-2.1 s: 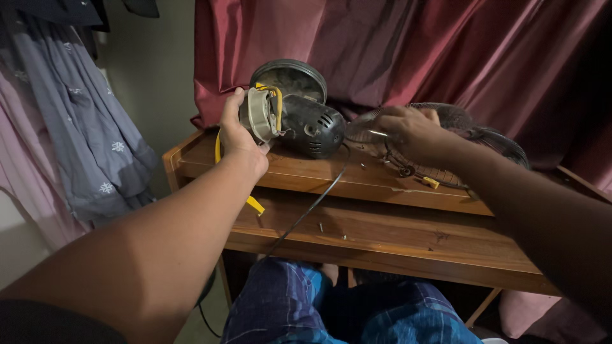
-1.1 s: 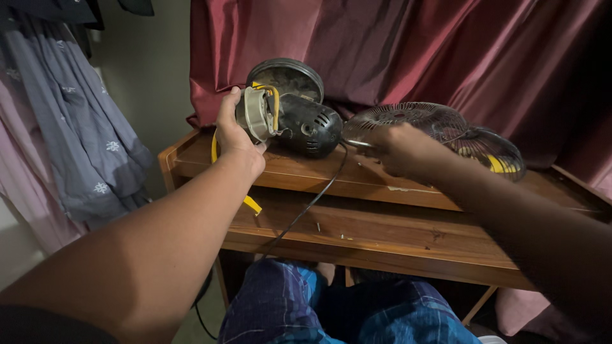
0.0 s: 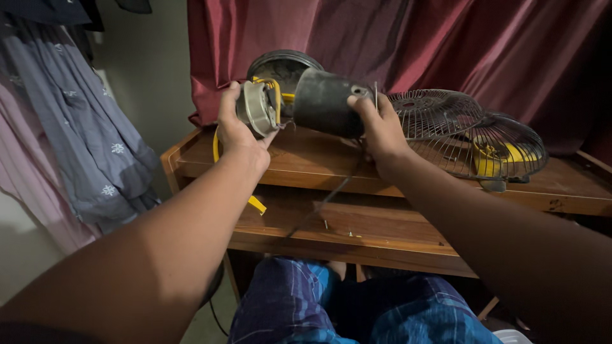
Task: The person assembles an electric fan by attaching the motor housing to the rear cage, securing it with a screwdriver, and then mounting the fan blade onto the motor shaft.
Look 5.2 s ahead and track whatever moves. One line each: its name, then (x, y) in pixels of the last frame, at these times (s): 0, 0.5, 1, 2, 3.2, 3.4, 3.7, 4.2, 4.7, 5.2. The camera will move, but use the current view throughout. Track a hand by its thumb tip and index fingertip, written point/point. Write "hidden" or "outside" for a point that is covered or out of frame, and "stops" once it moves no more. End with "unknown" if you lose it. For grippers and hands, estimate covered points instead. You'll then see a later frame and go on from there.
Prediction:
metal fan motor: (258, 108) (275, 107) (267, 102) hidden hidden hidden hidden hidden hidden hidden
black motor housing: (332, 103) (330, 105) (342, 107) (314, 114) (324, 118) (324, 118) (320, 118) (317, 113) (316, 118) (326, 115)
screwdriver: (376, 97) (377, 90) (395, 88) (358, 101) (369, 102) (367, 103) (365, 104) (360, 112) (357, 111) (373, 106)
left hand: (233, 85)/(244, 89) (269, 83)/(258, 100) (250, 78)/(249, 98) (273, 78)/(278, 95) (291, 103)/(285, 112) (291, 102)/(286, 112) (278, 102)/(276, 103) (317, 89)/(319, 96) (292, 91)/(300, 99) (285, 105)/(286, 102)
right hand: (356, 102)/(367, 98) (363, 96)/(362, 100) (383, 91)/(369, 95) (346, 104)/(351, 112) (349, 111)/(364, 100) (347, 115)/(365, 99) (345, 121)/(361, 98) (328, 140)/(354, 85) (323, 129)/(351, 101) (342, 115)/(358, 102)

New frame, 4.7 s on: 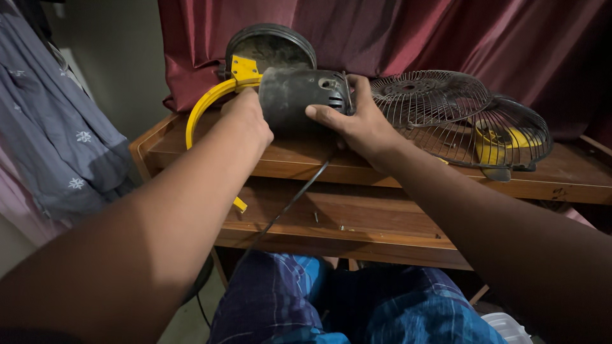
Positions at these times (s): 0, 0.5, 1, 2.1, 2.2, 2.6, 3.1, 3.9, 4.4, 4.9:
metal fan motor: hidden hidden (253, 94) (252, 101) (259, 102) (284, 107) (295, 107) (298, 103) (310, 112) (308, 112)
black motor housing: (303, 100) (304, 97) (307, 104) (364, 67) (356, 73) (333, 75) (335, 74) (350, 83) stops
rear wire cage with perforated hub: (428, 97) (428, 97) (428, 97) (428, 97) (428, 97) (428, 97) (428, 97) (428, 97) (428, 97) (447, 102)
screwdriver: (347, 93) (365, 87) (353, 94) (368, 86) (369, 85) (335, 95) (342, 72) (400, 47) (454, 69) (473, 66)
left hand: (278, 71)/(287, 81) (270, 86)/(272, 83) (229, 85)/(244, 81) (199, 84)/(221, 81) (205, 77)/(228, 82) (262, 62)/(269, 77) (308, 103)/(294, 81) (317, 119)/(292, 82) (315, 132)/(297, 68) (315, 129)/(293, 92)
right hand: (310, 112)/(342, 82) (330, 97)/(349, 83) (327, 117)/(348, 83) (358, 87)/(426, 66) (338, 96)/(414, 64) (323, 98)/(354, 50) (327, 74)/(369, 54) (392, 87)/(395, 80) (450, 94)/(462, 78) (454, 91)/(472, 97)

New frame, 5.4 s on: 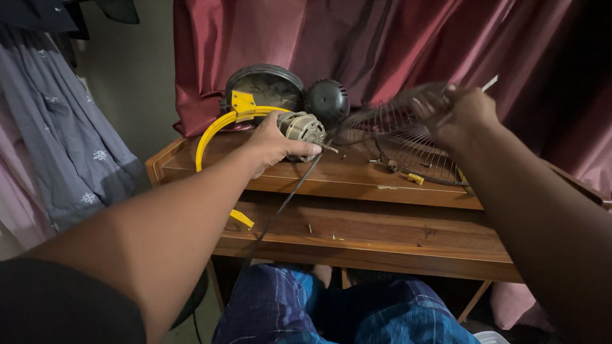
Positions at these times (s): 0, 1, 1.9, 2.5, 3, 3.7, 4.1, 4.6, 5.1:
metal fan motor: (302, 135) (277, 116) (271, 110) (274, 118) (276, 118) (280, 122) (276, 124) stops
rear wire cage with perforated hub: (402, 115) (319, 90) (277, 88) (269, 109) (265, 114) (277, 115) stops
screwdriver: (488, 85) hidden (263, 158) (265, 178) (289, 173) hidden hidden (324, 156) (324, 155)
left hand: (316, 151)/(295, 117) (277, 100)/(275, 101) (254, 105)/(265, 106) (245, 91)/(284, 90) (242, 87)/(287, 92) (265, 90)/(295, 100) (262, 90)/(288, 99) (259, 86)/(286, 103) (259, 86)/(284, 101)
right hand: (455, 95)/(440, 89) (307, 129)/(305, 113) (296, 153)/(265, 120) (293, 171)/(263, 153) (313, 175)/(279, 154) (339, 151)/(305, 129) (342, 153)/(303, 131) (336, 154)/(300, 140) (330, 153)/(298, 141)

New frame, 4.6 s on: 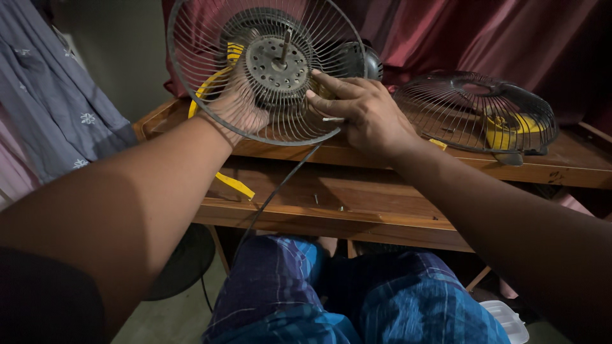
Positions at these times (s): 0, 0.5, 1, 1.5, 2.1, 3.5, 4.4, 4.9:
screwdriver: (334, 119) (335, 119) (338, 114) (333, 123) (355, 101) (377, 92) stops
left hand: (257, 31)/(290, 54) (257, 30)/(287, 51) (254, 29)/(289, 50) (239, 31)/(290, 49) (243, 32)/(284, 44) (239, 29)/(290, 42) stops
right hand: (348, 118)/(307, 99) (342, 116)/(304, 100) (344, 116)/(307, 95) (336, 116)/(300, 90) (362, 106)/(320, 88) (382, 107)/(386, 103) (379, 116)/(389, 114) (382, 111)/(389, 105)

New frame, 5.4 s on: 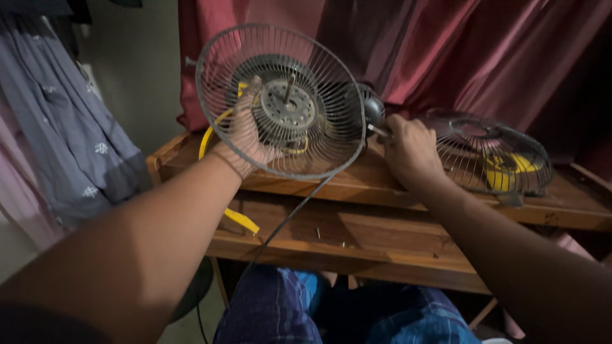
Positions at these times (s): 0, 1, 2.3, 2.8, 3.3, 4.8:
screwdriver: (380, 132) (381, 118) (323, 101) (320, 96) (313, 90) (313, 88)
right hand: (386, 136)/(384, 131) (361, 120)/(357, 108) (307, 116)/(298, 105) (310, 112)/(305, 104) (303, 103)/(300, 96) (304, 109)/(295, 102)

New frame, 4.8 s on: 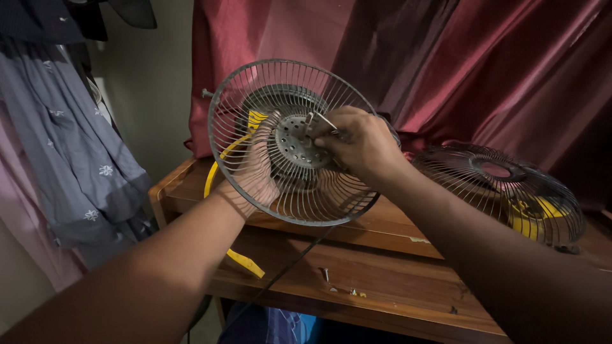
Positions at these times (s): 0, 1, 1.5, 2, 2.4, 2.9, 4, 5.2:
screwdriver: (329, 123) (327, 128) (328, 130) (325, 130) (338, 117) (336, 115) (330, 122) (314, 112)
left hand: (274, 113)/(306, 124) (269, 112)/(304, 124) (268, 114)/(304, 122) (262, 116)/(300, 125) (264, 113)/(302, 124) (261, 114)/(298, 127) (261, 111)/(299, 123) (253, 105)/(307, 121)
right hand: (319, 144)/(310, 136) (318, 150)/(319, 153) (317, 151)/(319, 151) (320, 151)/(317, 150) (314, 136)/(311, 137) (315, 140)/(313, 141) (316, 149)/(314, 145) (300, 137)/(303, 137)

